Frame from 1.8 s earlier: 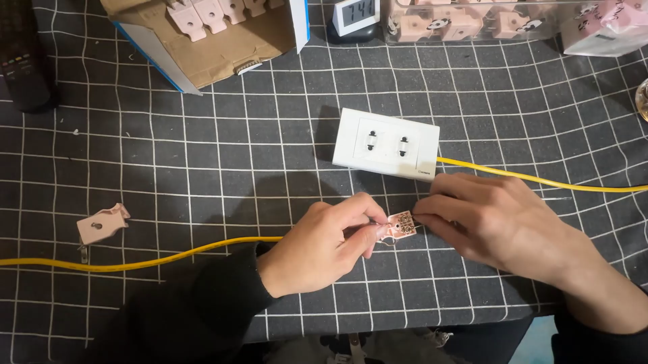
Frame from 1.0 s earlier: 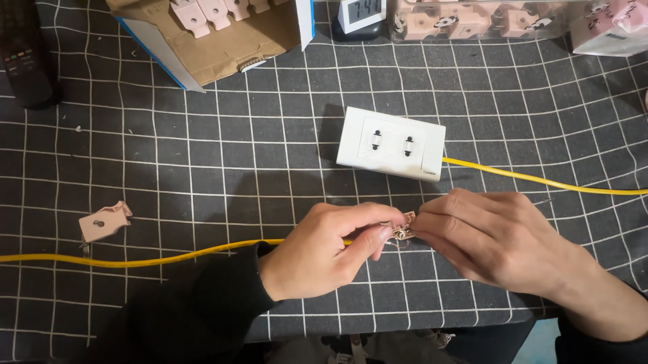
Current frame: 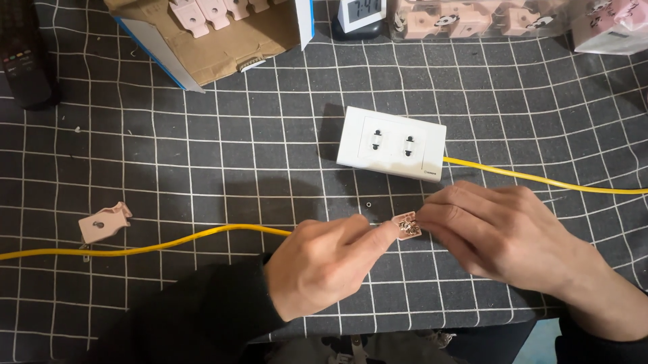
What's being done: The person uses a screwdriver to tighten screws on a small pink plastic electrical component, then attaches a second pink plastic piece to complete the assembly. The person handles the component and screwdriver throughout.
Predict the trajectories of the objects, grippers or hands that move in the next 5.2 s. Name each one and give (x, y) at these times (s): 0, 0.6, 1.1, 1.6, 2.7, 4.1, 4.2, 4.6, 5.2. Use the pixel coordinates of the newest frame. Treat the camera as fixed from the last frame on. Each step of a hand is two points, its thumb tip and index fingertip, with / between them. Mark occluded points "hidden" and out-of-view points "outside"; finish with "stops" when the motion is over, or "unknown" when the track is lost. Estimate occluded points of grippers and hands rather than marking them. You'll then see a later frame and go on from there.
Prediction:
metal plug prong with screw: (408, 225) (409, 228) (409, 229) (410, 240) (405, 239) (408, 230) (408, 230) (404, 236) (398, 238)
left hand: (370, 227)/(402, 221) (399, 243)/(402, 220) (378, 233)/(400, 221) (393, 241)/(398, 223) (385, 244)/(403, 233) (358, 227)/(377, 230) (362, 225)/(378, 225) (372, 231)/(379, 233) (383, 236)/(392, 231)
right hand: (423, 225)/(424, 219) (426, 224)/(425, 220) (428, 224)/(426, 220) (426, 237)/(426, 229) (421, 242)/(420, 232) (435, 215)/(428, 221) (435, 216)/(428, 222) (427, 227)/(420, 227) (430, 238)/(412, 229)

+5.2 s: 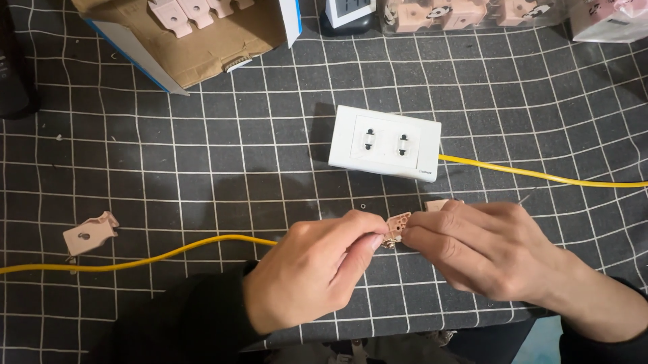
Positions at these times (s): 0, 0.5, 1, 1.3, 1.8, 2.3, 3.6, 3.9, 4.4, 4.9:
yellow and blue screwdriver: hidden hidden hidden hidden hidden hidden (453, 258) (482, 239) (542, 252) (429, 254)
left hand: (376, 240)/(385, 234) (371, 247)/(382, 240) (369, 244)/(385, 239) (370, 248)/(387, 241) (374, 248)/(381, 252) (373, 251)/(386, 248) (393, 242)/(378, 234) (388, 240)/(377, 231) (391, 240)/(373, 234) (392, 245)/(376, 234)
right hand: (425, 241)/(406, 231) (424, 240)/(402, 233) (434, 240)/(402, 234) (433, 245)/(403, 234) (421, 238)/(409, 236) (414, 233)/(405, 230) (414, 234)/(412, 230) (442, 233)/(439, 213) (597, 268)/(568, 259) (412, 247)/(395, 236)

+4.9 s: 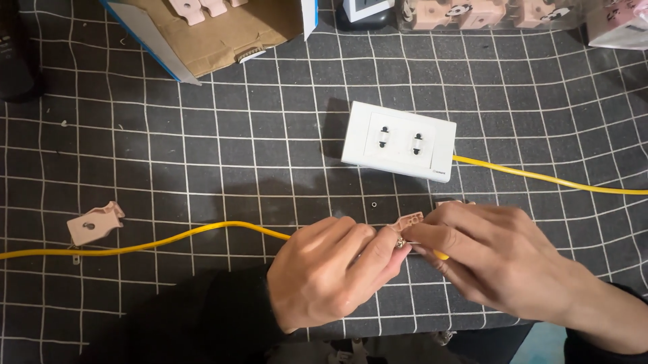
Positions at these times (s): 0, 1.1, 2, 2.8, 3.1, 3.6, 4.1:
yellow cable with stripped end: (153, 245) (156, 244) (149, 241) (148, 243) (145, 244) (148, 245) (128, 247)
yellow and blue screwdriver: (442, 254) (453, 256) (550, 268) (529, 269) (524, 273) (503, 281) (426, 246)
metal plug prong with screw: (404, 242) (409, 242) (396, 222) (398, 229) (397, 228) (398, 225) (391, 210)
left hand: (407, 244)/(391, 232) (406, 243)/(400, 239) (384, 219)/(383, 226) (376, 222)/(386, 230) (376, 224)/(384, 227) (375, 223)/(383, 225) (375, 213)/(373, 215)
right hand: (424, 247)/(408, 235) (423, 245)/(417, 237) (574, 289)/(591, 256) (535, 287)/(572, 257) (520, 287)/(494, 266) (489, 297)/(508, 306) (424, 307)/(438, 273)

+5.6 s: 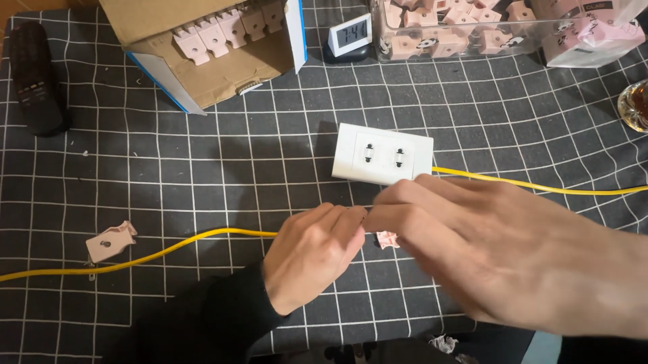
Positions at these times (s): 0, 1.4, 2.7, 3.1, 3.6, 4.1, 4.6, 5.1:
yellow and blue screwdriver: hidden hidden (395, 224) (404, 233) (399, 234) (381, 229) (404, 261) (388, 236)
right hand: (428, 238)/(364, 227) (372, 271)/(397, 226) (392, 247)/(412, 226) (384, 263)/(445, 243) (378, 254)/(438, 242) (378, 266)/(409, 243) (401, 323)/(374, 254) (402, 270)/(401, 236)

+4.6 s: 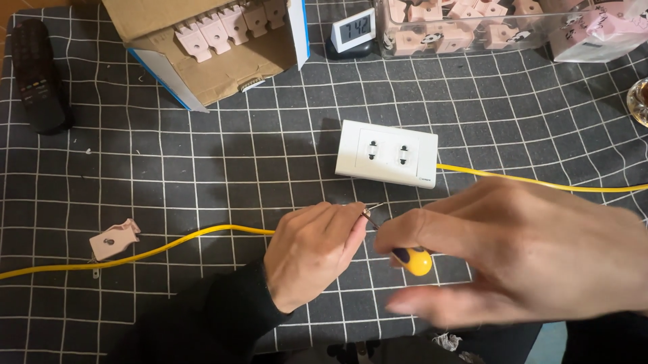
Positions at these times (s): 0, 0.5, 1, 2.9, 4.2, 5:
yellow and blue screwdriver: (407, 255) (391, 230) (401, 239) hidden (516, 195) (551, 246)
metal plug prong with screw: (372, 208) (370, 210) (368, 205) (372, 204) (393, 237) (379, 210)
left hand: (362, 217)/(357, 219) (362, 219)/(357, 215) (362, 216)/(356, 212) (367, 214)/(359, 213) (382, 238)/(382, 231) (365, 214)/(363, 216)
right hand: (404, 317)/(377, 249) (405, 264)/(405, 230) (370, 266)/(464, 249) unknown

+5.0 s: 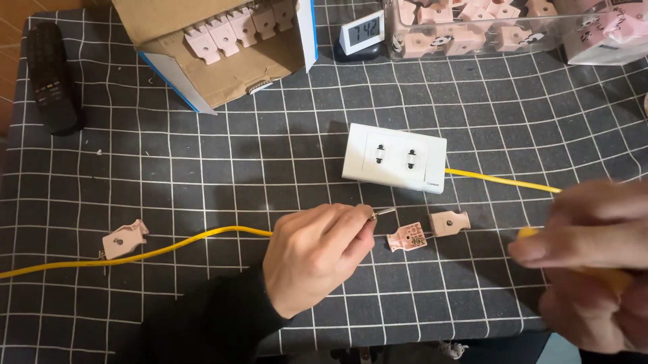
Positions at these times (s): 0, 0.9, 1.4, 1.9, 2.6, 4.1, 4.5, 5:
yellow cable with stripped end: (158, 252) (158, 255) (157, 255) (159, 256) (158, 258) (143, 269) (145, 268) (148, 271)
yellow and blue screwdriver: (557, 253) (448, 250) (409, 248) (417, 273) (464, 242) (457, 250) (457, 243) (455, 252)
metal plug prong with screw: (382, 212) (379, 209) (375, 209) (374, 209) (367, 210) (364, 204) (369, 214) (377, 229)
metal plug prong with screw: (422, 240) (422, 240) (422, 240) (422, 240) (422, 240) (395, 233) (392, 225) (389, 231)
left hand: (368, 217)/(366, 218) (367, 222)/(365, 216) (365, 221)/(362, 216) (369, 225)/(363, 222) (358, 222)/(362, 205) (361, 221)/(375, 218) (365, 231)/(373, 232) (372, 245)/(398, 222)
right hand: (565, 237)/(518, 260) (462, 276)/(444, 271) (459, 315)/(433, 285) (406, 305)/(428, 295) (439, 252)/(435, 229) (406, 246)/(399, 237) (403, 240)/(407, 235) (408, 241)/(406, 233)

